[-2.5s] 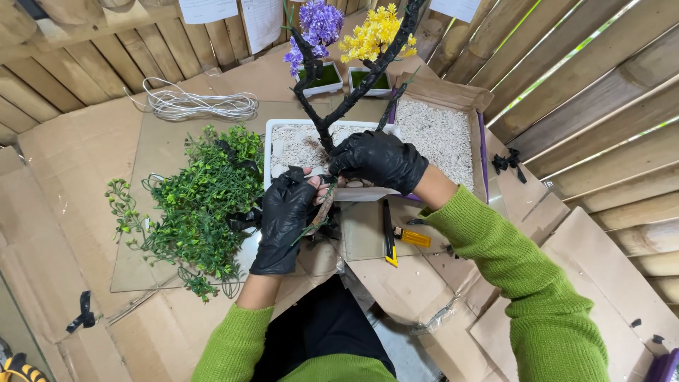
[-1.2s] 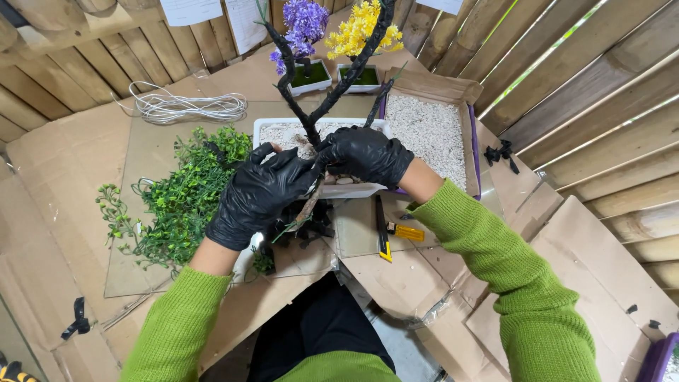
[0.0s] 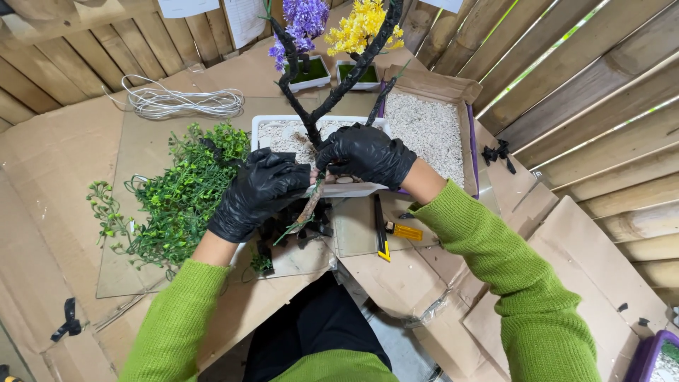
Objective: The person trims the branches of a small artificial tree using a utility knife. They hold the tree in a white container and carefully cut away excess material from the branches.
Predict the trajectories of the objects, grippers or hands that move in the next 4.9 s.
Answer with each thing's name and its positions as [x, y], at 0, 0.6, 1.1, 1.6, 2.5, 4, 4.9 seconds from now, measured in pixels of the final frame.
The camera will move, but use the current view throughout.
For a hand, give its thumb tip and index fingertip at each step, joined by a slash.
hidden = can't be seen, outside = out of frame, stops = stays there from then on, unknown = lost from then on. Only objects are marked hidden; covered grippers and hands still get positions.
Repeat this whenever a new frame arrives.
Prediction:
black wrapping strip: [308, 170] [321, 176] [324, 180] [330, 182] [330, 185] [299, 174] [305, 186]
left hand: [307, 185]/[312, 166] [320, 199]/[314, 180] [338, 189]/[313, 186] [327, 197]/[308, 186] [336, 250]/[309, 224] [277, 167]/[276, 148] [280, 193]/[281, 180]

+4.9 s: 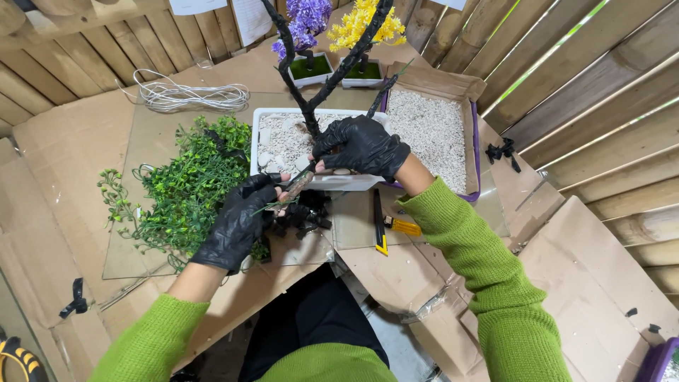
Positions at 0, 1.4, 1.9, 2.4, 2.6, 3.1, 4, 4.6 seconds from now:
black wrapping strip: [300, 175] [319, 179] [322, 169] [317, 179] [316, 180] [319, 166] [306, 172] [309, 177]
left hand: [277, 182]/[278, 170] [337, 192]/[342, 199] [302, 199]/[325, 171] [327, 252]/[280, 212] [309, 206]/[298, 164] [335, 183]/[331, 166] [300, 158]/[299, 161] [294, 184]/[294, 178]

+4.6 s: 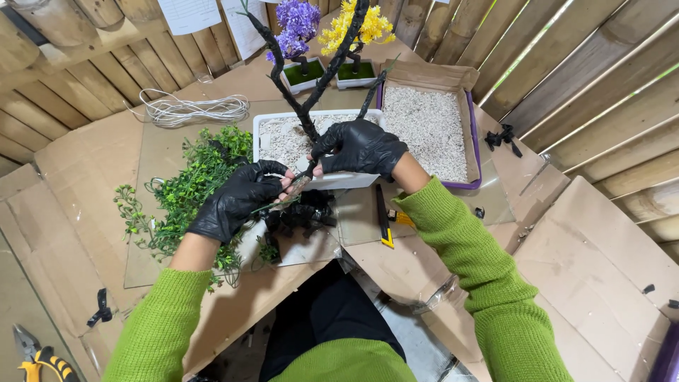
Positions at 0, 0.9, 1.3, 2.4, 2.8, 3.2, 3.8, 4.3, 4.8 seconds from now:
left hand: [291, 180]/[291, 175] [314, 193]/[306, 179] [322, 181]/[303, 171] [309, 164]/[304, 170] [301, 166]/[304, 169] [298, 166]/[303, 168] [289, 154]/[313, 173] [324, 224]/[272, 199] [302, 195]/[290, 181]
right hand: [313, 175]/[309, 155] [311, 170]/[310, 152] [315, 167]/[311, 152] [310, 166]/[307, 155] [313, 164]/[308, 156] [314, 168]/[307, 149] [312, 179]/[304, 174] [302, 182]/[298, 172] [297, 179]/[293, 172]

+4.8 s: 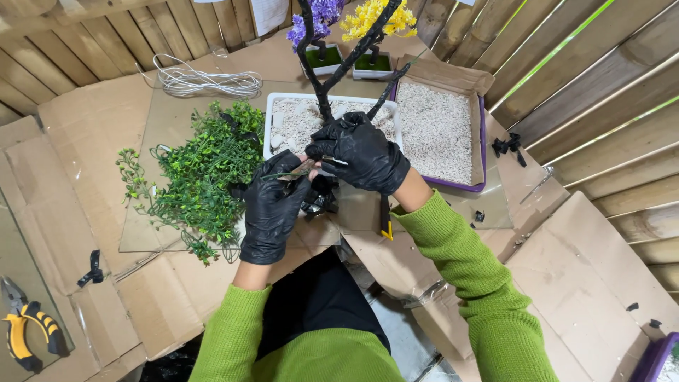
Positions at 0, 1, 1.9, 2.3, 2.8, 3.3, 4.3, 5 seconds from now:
left hand: [316, 174]/[306, 159] [317, 157]/[301, 155] [314, 155]/[300, 149] [316, 161]/[304, 153] [317, 160]/[303, 153] [315, 161]/[301, 151] [329, 173]/[311, 152] [339, 172]/[323, 151]
right hand: [312, 159]/[308, 151] [337, 147]/[321, 132] [322, 150]/[320, 132] [311, 143]/[311, 120] [316, 143]/[319, 129] [316, 145]/[320, 133] [319, 147]/[325, 130] [315, 142]/[321, 127]

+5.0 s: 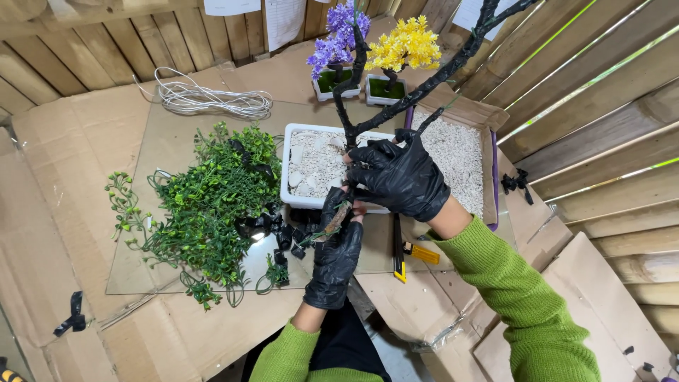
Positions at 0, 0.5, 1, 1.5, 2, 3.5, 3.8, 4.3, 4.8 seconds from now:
orange lighter: [422, 254] [422, 254] [422, 254] [422, 254] [422, 254] [366, 170] [395, 182] [355, 222] [355, 218]
black wrapping strip: [349, 196] [350, 196] [350, 196] [351, 197] [350, 190] [349, 191] [351, 191] [355, 194] [345, 182]
left hand: [363, 217]/[347, 194] [360, 229]/[352, 207] [355, 206]/[347, 186] [376, 204]/[352, 189] [369, 195]/[345, 186] [371, 203]/[350, 195] [362, 216]/[344, 198] [369, 207]/[363, 204] [370, 190]/[345, 179]
right hand: [347, 193]/[354, 175] [346, 189]/[352, 179] [345, 198]/[356, 181] [350, 193]/[358, 181] [386, 200]/[383, 177] [370, 165]/[358, 156] [390, 191]/[377, 167] [346, 218]/[362, 201] [343, 209]/[337, 198]

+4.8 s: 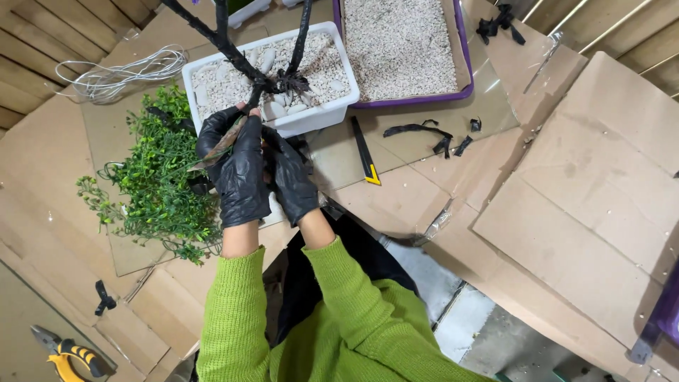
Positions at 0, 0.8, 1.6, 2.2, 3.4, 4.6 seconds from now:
left hand: [263, 104]/[244, 102] [191, 135]/[203, 114] [265, 95]/[254, 91] [268, 75]/[256, 79] [247, 78]/[234, 79] [268, 79]/[250, 81]
right hand: [265, 136]/[262, 127] [270, 111]/[259, 113] [276, 112]/[268, 109] [275, 118]/[267, 117] [278, 122]/[268, 160] [278, 130]/[262, 142]

